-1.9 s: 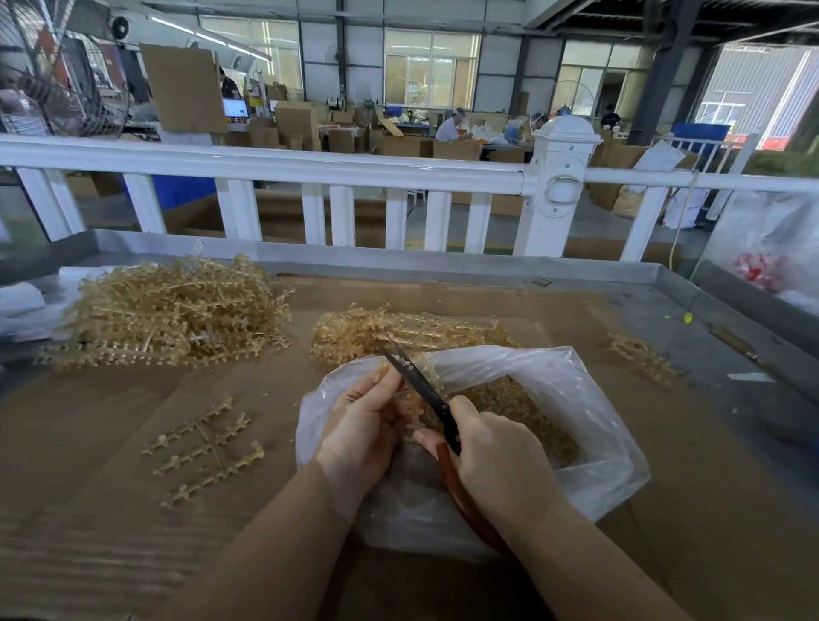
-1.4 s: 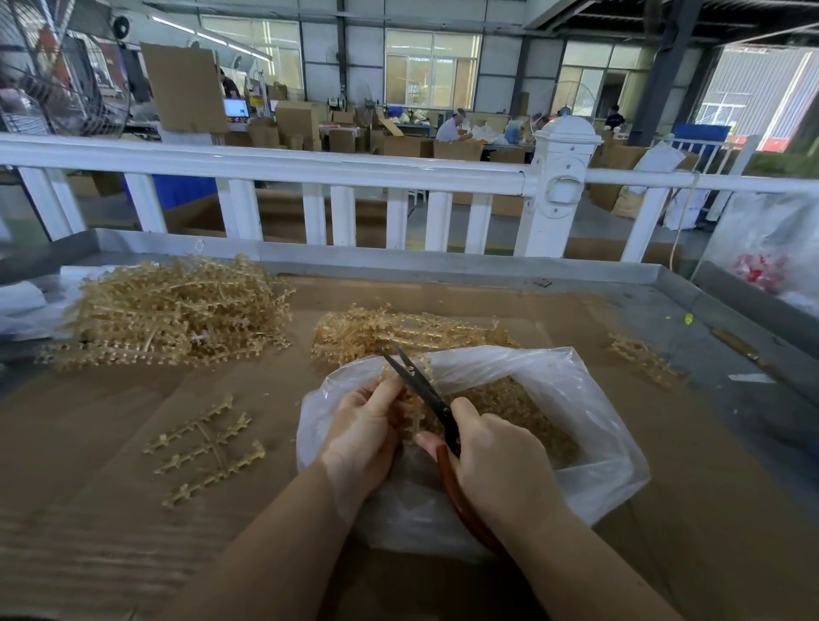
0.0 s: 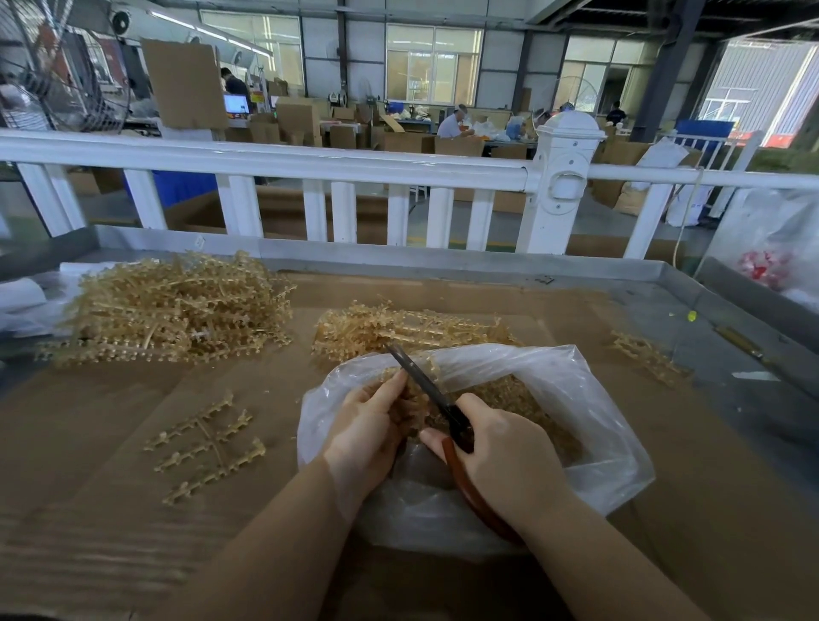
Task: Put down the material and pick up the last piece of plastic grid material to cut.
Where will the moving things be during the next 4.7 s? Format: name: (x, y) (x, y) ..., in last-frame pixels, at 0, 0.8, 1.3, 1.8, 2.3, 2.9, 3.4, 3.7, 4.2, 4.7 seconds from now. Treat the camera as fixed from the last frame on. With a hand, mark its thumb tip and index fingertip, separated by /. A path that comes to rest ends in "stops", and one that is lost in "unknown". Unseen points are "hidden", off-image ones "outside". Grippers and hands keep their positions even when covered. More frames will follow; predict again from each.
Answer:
red-handled scissors: (456, 420) (472, 409) (471, 407) (469, 406) (486, 402) (501, 379) (461, 409) (464, 404) (454, 417) (452, 419)
golden plastic grid piece: (409, 394) (410, 391) (410, 392) (410, 390) (420, 384) (407, 351) (407, 375) (408, 379) stops
left hand: (407, 375)/(414, 387) (403, 379)/(419, 374) (414, 389)/(389, 391) (412, 393)/(387, 390) (401, 408)/(425, 377) (404, 362)/(420, 366) (399, 378)/(400, 365) (396, 375)/(396, 358) (393, 376)/(397, 359) (392, 380)/(396, 369)
right hand: (419, 428)/(453, 431) (438, 411)/(458, 408) (437, 413)/(455, 406) (438, 412)/(456, 401) (453, 404)/(471, 402) (468, 376)/(484, 391) (424, 419)/(449, 413) (429, 417)/(451, 413) (424, 437)/(442, 421) (421, 437)/(441, 413)

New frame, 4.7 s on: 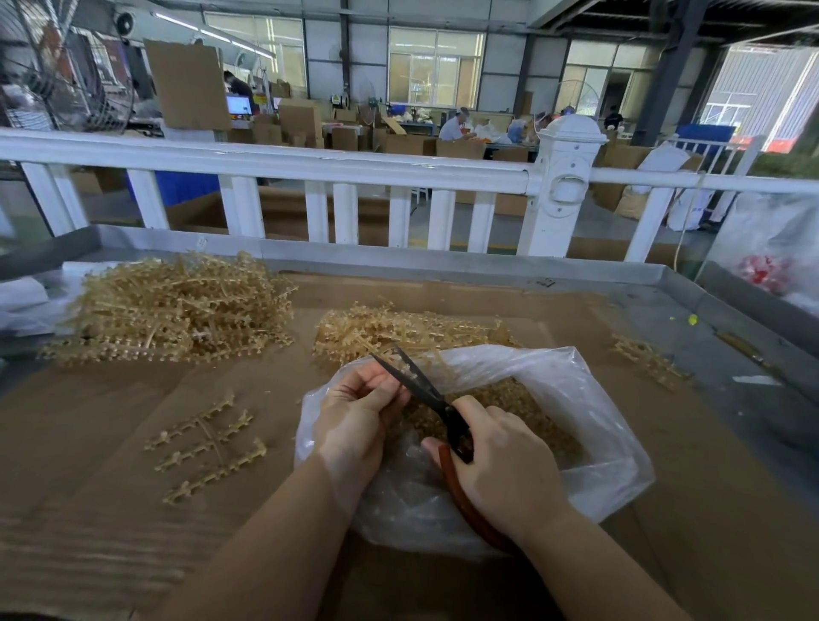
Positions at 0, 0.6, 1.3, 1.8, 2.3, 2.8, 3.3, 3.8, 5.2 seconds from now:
left hand: (394, 381)/(397, 370) (405, 387)/(400, 379) (400, 394)/(397, 361) (398, 387)/(404, 370) (397, 383)/(404, 379) (400, 385)/(413, 381) (404, 387)/(410, 388) (404, 388)/(407, 390) (394, 377)/(401, 376)
right hand: (423, 438)/(442, 415) (419, 433)/(443, 417) (429, 426)/(455, 426) (423, 440)/(448, 430) (424, 442)/(446, 423) (425, 439)/(444, 417) (421, 438)/(443, 419) (421, 438)/(445, 420) (434, 427)/(455, 417)

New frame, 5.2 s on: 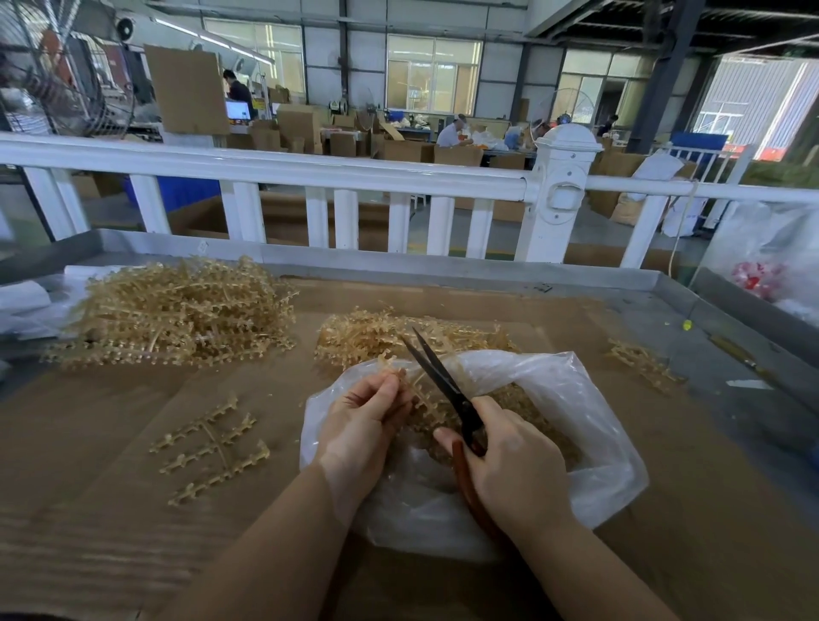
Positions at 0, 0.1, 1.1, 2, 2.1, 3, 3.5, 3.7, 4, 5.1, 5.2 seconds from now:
red-handled scissors: (468, 417) (470, 415) (457, 426) (454, 421) (452, 421) (448, 417) (462, 359) (482, 329) (501, 311) (478, 389) (477, 392)
golden plastic grid piece: (420, 393) (420, 391) (426, 386) (424, 391) (423, 391) (423, 389) (436, 364) (442, 345) (443, 323) (405, 368) (402, 369)
left hand: (396, 380)/(402, 379) (393, 377)/(398, 378) (404, 387)/(415, 385) (412, 391)/(419, 395) (413, 391)/(418, 396) (415, 392)/(421, 396) (435, 364)/(446, 364) (421, 346)/(422, 339) (421, 320)/(435, 336) (418, 373)/(420, 375) (415, 370)/(421, 372)
right hand: (436, 429)/(455, 420) (438, 428)/(455, 422) (424, 435)/(451, 430) (419, 427)/(448, 426) (419, 424)/(447, 422) (418, 411)/(448, 416) (442, 364)/(451, 358) (463, 339)/(459, 322) (464, 333)/(472, 311) (451, 387)/(457, 386) (448, 393)/(457, 392)

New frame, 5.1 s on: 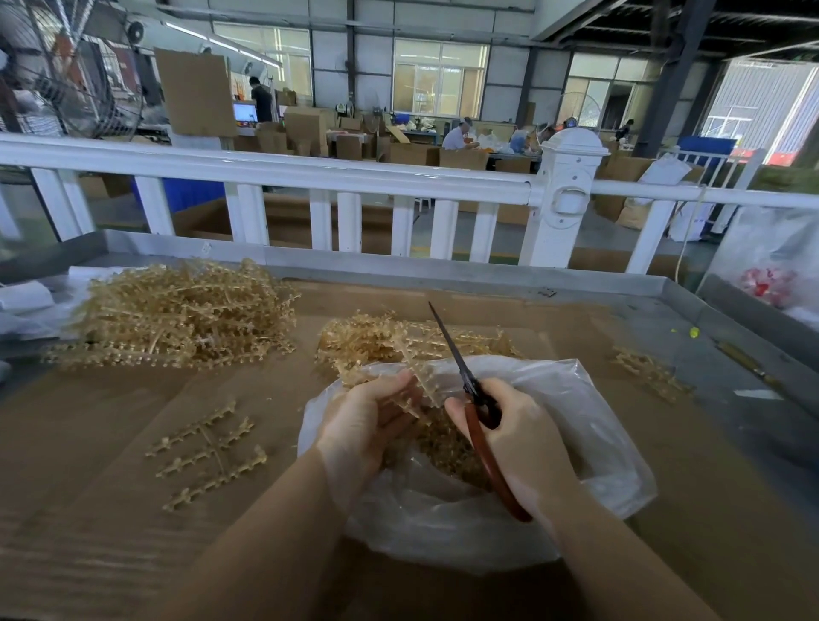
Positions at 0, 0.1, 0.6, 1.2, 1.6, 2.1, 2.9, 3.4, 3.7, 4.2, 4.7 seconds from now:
red-handled scissors: (477, 397) (476, 401) (463, 417) (462, 424) (462, 424) (463, 427) (461, 431) (456, 423) stops
golden plastic grid piece: (402, 375) (399, 375) (378, 371) (379, 370) (384, 377) (386, 377) (387, 378) (388, 381) (386, 378) (398, 385) (391, 375)
left hand: (415, 380)/(418, 382) (413, 377)/(419, 379) (397, 367)/(400, 367) (394, 367)/(396, 368) (415, 388)/(412, 383) (415, 393)/(408, 385) (407, 382)/(409, 377) (415, 390)/(417, 382) (414, 387)/(414, 385) (402, 381)/(402, 365) (413, 382)/(404, 375)
right hand: (449, 395)/(456, 394) (446, 401)/(456, 400) (430, 426)/(451, 431) (429, 430)/(451, 432) (429, 427)/(449, 431) (428, 428)/(453, 437) (427, 435)/(448, 433) (421, 432)/(448, 432) (420, 429)/(445, 427) (426, 424)/(449, 426) (423, 431)/(446, 429)

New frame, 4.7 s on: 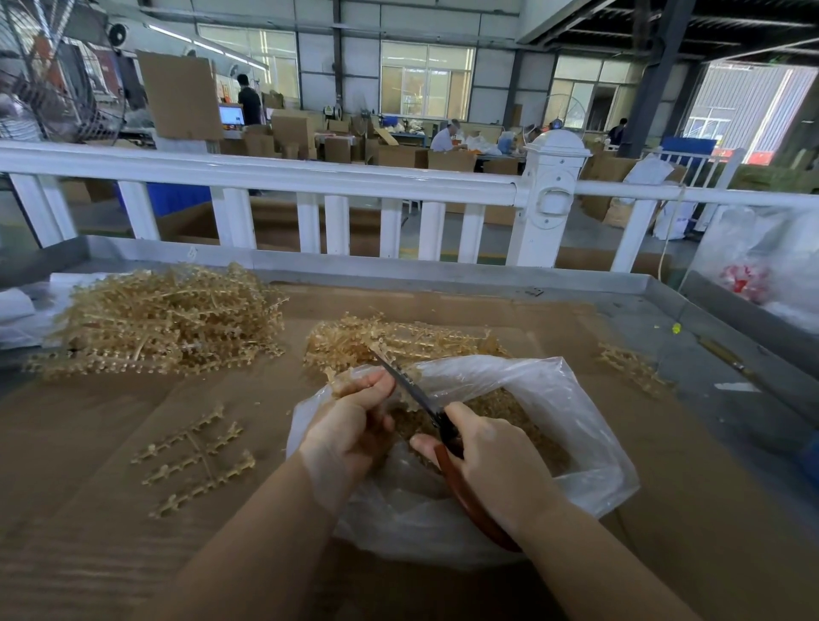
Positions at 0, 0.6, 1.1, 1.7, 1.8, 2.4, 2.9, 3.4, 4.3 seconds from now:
golden plastic grid piece: (379, 376) (378, 380) (379, 380) (387, 382) (387, 383) (388, 383) (388, 382) (390, 383) (390, 389)
left hand: (401, 383)/(392, 376) (399, 384)/(399, 379) (400, 385)/(400, 381) (402, 389)/(395, 381) (402, 392)/(395, 383) (403, 392)/(402, 384) stops

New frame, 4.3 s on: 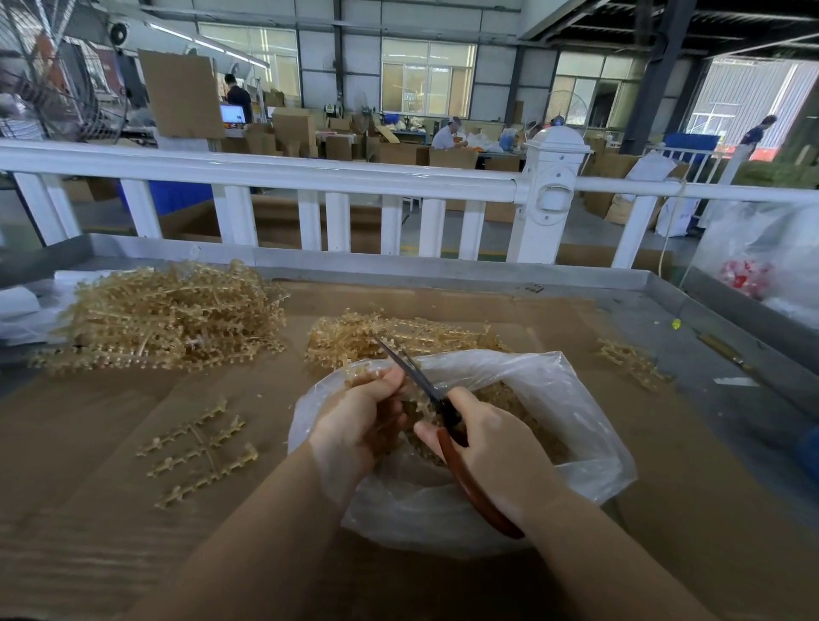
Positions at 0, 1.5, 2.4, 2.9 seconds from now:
red-handled scissors: (448, 414) (452, 411) (457, 404) (465, 405)
golden plastic grid piece: (390, 383) (407, 398) (412, 403) (406, 394)
left hand: (407, 374)/(404, 379) (418, 381)/(411, 387) (416, 384)/(411, 394) (405, 384)/(414, 376)
right hand: (415, 420)/(441, 425) (429, 407)/(437, 410) (435, 400)/(441, 388) (443, 405)/(456, 390)

